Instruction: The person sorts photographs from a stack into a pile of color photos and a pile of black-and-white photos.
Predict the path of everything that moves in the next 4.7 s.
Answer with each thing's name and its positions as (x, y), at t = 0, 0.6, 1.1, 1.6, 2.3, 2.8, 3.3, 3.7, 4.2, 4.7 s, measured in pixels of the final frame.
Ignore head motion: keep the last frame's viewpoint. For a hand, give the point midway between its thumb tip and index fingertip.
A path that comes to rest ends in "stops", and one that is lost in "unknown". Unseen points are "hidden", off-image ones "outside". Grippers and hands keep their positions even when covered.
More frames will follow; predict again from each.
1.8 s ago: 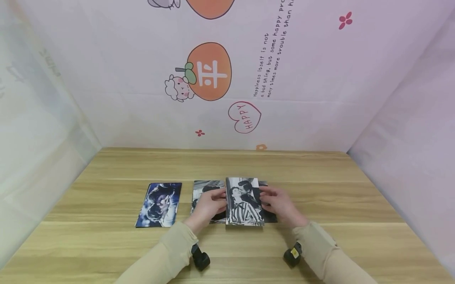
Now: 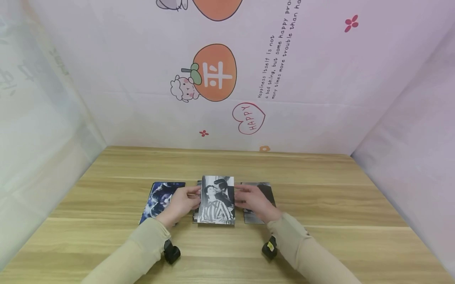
left hand: (205, 194) (201, 194) (200, 195) (201, 195) (204, 195) (211, 196) (223, 198) (234, 197) (242, 198) (249, 200)
right hand: (239, 190) (236, 192) (234, 193) (234, 192) (235, 191) (240, 194) (250, 195) (263, 194) (275, 190) (281, 191)

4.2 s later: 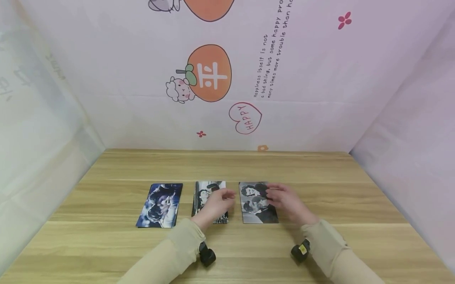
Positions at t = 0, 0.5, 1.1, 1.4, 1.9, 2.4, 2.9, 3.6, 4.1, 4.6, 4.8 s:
black-and-white photo of two people in suits: (257, 202) (257, 202) (257, 202) (257, 203) (257, 202) (257, 201) (257, 203) (250, 205) (239, 205) (234, 205) (232, 205)
left hand: (239, 198) (247, 200) (248, 200) (249, 200) (248, 200) (247, 197) (246, 200) (237, 199) (226, 199) (221, 200) (219, 200)
right hand: (272, 189) (279, 190) (278, 193) (278, 194) (278, 194) (279, 193) (278, 196) (271, 196) (261, 195) (256, 195) (254, 195)

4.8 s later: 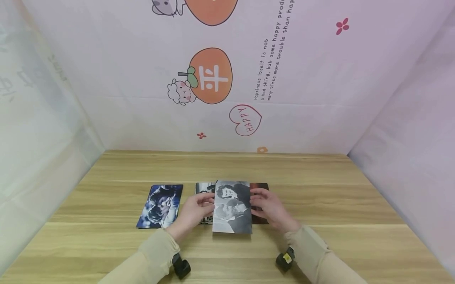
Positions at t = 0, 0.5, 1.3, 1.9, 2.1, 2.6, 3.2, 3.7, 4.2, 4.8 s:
black-and-white photo of two people in suits: (232, 206) (227, 206) (215, 200) (210, 200) stops
left hand: (220, 201) (214, 202) (202, 197) (198, 197) (198, 197) (198, 196) (198, 197) (200, 195) (206, 195) (219, 191)
right hand: (254, 196) (248, 196) (235, 189) (230, 190) (229, 191) (231, 192) (231, 191) (231, 189) (239, 190) (254, 191)

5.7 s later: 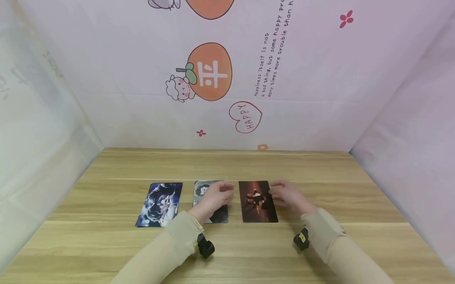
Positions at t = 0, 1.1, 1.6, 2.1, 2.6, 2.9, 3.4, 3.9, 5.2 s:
dark red-orange color photo: (257, 201) (257, 202) (258, 200) (257, 197) (249, 195) (242, 194) (230, 193) (208, 195) (161, 204)
left hand: (238, 188) (245, 191) (245, 191) (246, 193) (238, 190) (230, 189) (218, 189) (196, 191) (149, 201)
right hand: (275, 189) (278, 191) (280, 191) (277, 189) (269, 187) (263, 185) (251, 186) (230, 185) (184, 197)

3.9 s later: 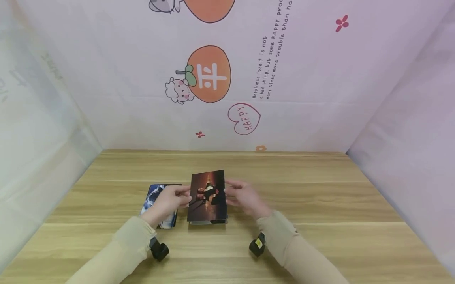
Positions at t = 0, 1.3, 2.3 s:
dark red-orange color photo: (208, 196) (160, 205) (159, 205)
left hand: (195, 192) (148, 202) (148, 201)
right hand: (229, 186) (184, 198) (181, 201)

